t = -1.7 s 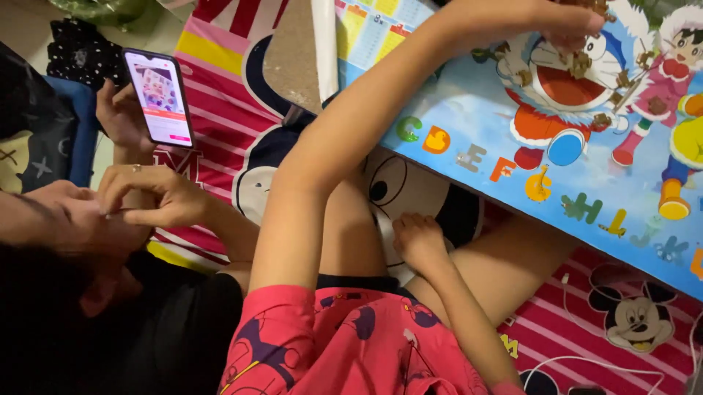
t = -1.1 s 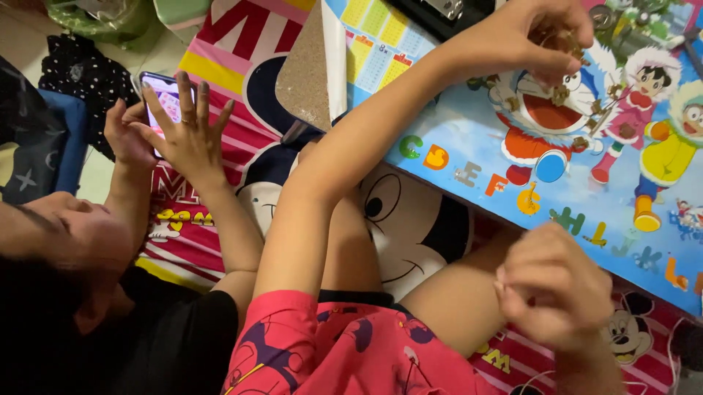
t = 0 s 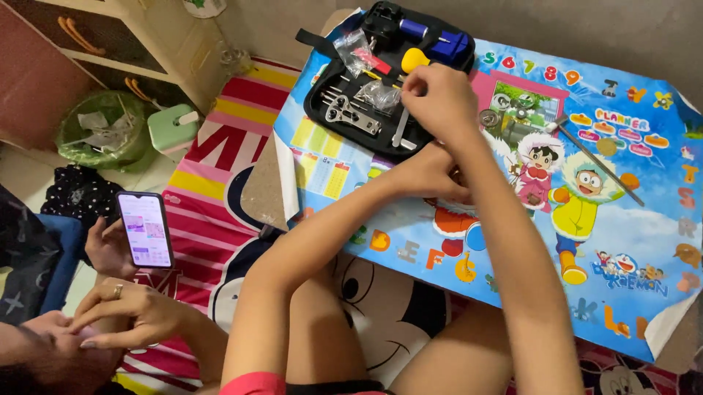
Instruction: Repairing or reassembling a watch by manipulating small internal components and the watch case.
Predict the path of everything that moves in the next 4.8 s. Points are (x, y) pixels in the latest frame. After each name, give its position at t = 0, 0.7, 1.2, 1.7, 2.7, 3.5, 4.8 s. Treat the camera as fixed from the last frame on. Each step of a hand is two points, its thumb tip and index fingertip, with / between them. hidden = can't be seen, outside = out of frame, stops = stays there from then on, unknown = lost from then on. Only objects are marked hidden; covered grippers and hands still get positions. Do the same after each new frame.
left hand: (469, 195)/(452, 182) (459, 186)/(452, 177) (463, 186)/(461, 174) (478, 184)/(475, 174) (477, 173)/(479, 161) (470, 180)/(472, 165) (481, 176)/(483, 170)
right hand: (411, 93)/(403, 96) (402, 100)/(391, 102) (395, 93)/(387, 89) (484, 123)/(506, 142) (479, 173)/(481, 162) (483, 174)/(482, 172) (486, 179)/(487, 180)

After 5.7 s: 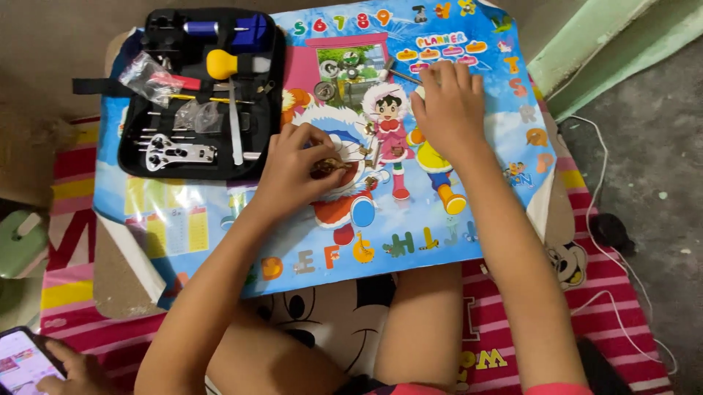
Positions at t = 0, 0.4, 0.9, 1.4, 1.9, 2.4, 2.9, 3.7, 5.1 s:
gold watch case: (325, 167) (315, 155) (312, 149) (307, 147) stops
small metal hammer: (428, 87) (436, 90) (367, 136) (364, 140) (368, 140) (363, 142) (358, 143) (360, 135) (358, 142)
left hand: (342, 170)/(338, 162) (330, 154)/(328, 147) (320, 146)/(312, 143) (321, 146)/(311, 140) (320, 146)/(310, 142) (317, 144)/(309, 140) (316, 140)/(307, 139) (319, 146)/(307, 140) (316, 146)/(309, 142)
right hand: (413, 93)/(422, 72) (428, 86)/(436, 81) (360, 132)/(368, 132) (355, 141)/(364, 144) (360, 137)/(369, 140) (364, 139)/(355, 128) (359, 139)/(346, 125) (362, 136)/(365, 132) (371, 141)/(369, 151)

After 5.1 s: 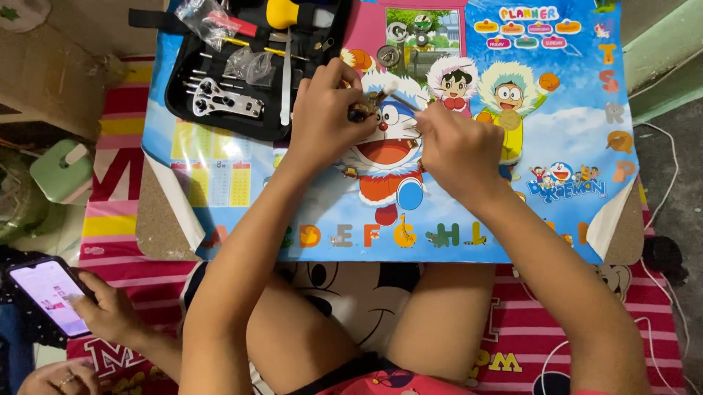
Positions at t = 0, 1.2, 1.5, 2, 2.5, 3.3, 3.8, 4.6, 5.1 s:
gold watch case: (361, 111) (364, 110) (362, 107) (364, 108) (363, 107) (360, 106) (361, 113) (366, 134) (378, 122)
small metal hammer: (423, 114) (421, 120) (420, 120) (421, 124) (429, 112) (416, 121) (449, 99) (442, 113) (442, 113)
left hand: (371, 114)/(364, 108) (369, 119)/(361, 111) (369, 115)/(362, 110) (372, 116)/(362, 112) (371, 115)/(362, 108) (371, 111)/(364, 109) (383, 126)/(370, 128) (384, 158)/(382, 134) (375, 133)/(386, 112)
right hand: (431, 116)/(426, 127) (424, 119)/(427, 126) (419, 120)/(421, 131) (430, 124)/(429, 141) (433, 112)/(432, 123) (414, 120)/(428, 139) (447, 99)/(454, 112) (392, 140)/(389, 138) (406, 123)/(404, 124)

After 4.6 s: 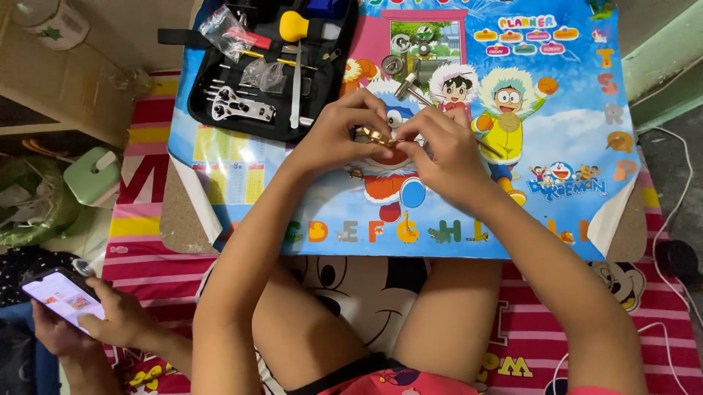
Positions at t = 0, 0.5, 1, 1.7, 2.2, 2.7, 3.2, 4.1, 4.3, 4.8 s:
gold watch case: (376, 136) (387, 124) (401, 115) (403, 119) (396, 116) (413, 131) (406, 123) (414, 121) (409, 124) (400, 119)
left hand: (393, 158)/(392, 136) (384, 135)/(395, 115) (383, 124)/(390, 110) (385, 131)/(387, 123) (381, 116)/(383, 108) (401, 142)/(401, 145) (398, 132)/(401, 133) (393, 126)/(397, 126) (404, 136)/(397, 140) (400, 128)/(399, 129)
right hand: (401, 141)/(397, 139) (414, 125)/(412, 125) (428, 111)/(426, 107) (429, 109)/(424, 109) (422, 117)/(420, 117) (425, 116)/(418, 115) (402, 146)/(407, 90) (405, 130)/(443, 88) (419, 115)/(422, 112) (408, 137)/(403, 121)

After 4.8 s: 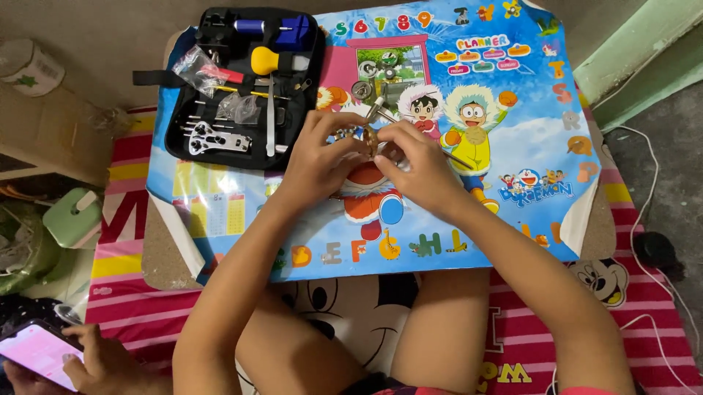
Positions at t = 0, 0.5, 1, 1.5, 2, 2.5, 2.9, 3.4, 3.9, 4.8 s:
gold watch case: (368, 142) (372, 149) (371, 151) (373, 154) (379, 143) (373, 145) (372, 155) (386, 155) (383, 162) (365, 148)
left hand: (369, 150)/(367, 152) (371, 161)/(366, 160) (374, 164)/(366, 163) (376, 162)/(364, 160) (371, 152)/(356, 145) (376, 153)/(372, 132) (389, 172)/(367, 152) (365, 163)/(385, 150) (376, 181)/(377, 167) (370, 148)/(369, 143)
right hand: (378, 158)/(371, 143) (379, 168)/(378, 158) (382, 172)/(381, 162) (382, 170)/(383, 164) (382, 168)/(385, 161) (383, 160)/(378, 152) (396, 139)/(385, 149) (403, 134)/(393, 150) (397, 142)/(392, 149) (368, 162)/(375, 153)

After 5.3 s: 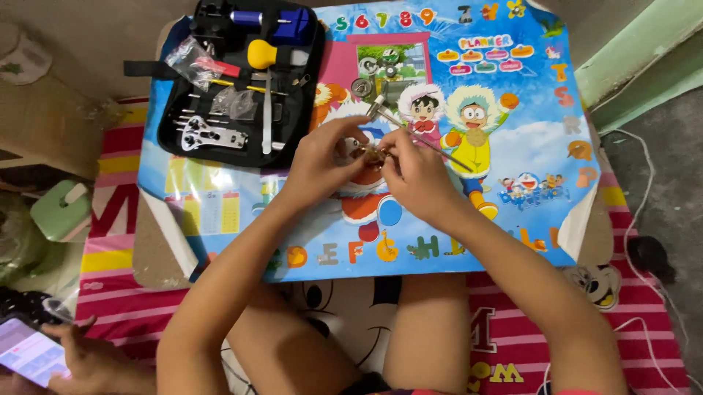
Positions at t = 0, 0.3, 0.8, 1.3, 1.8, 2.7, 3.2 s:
gold watch case: (370, 155) (374, 153) (384, 150) (364, 155) (348, 142) stops
small metal hammer: (420, 137) (420, 137) (420, 137) (413, 134) (433, 121) (471, 98) (473, 97)
left hand: (366, 159)/(372, 122) (367, 162)/(373, 129) (374, 160)/(371, 158) (360, 149)/(356, 152) (347, 124)/(348, 139) (340, 120)/(341, 133) (341, 121)/(342, 133)
right hand: (389, 160)/(383, 148) (391, 156)/(384, 152) (412, 137)/(399, 138) (411, 131)/(417, 126) (448, 100)/(448, 96) (441, 125)/(434, 120) (434, 122)/(432, 118)

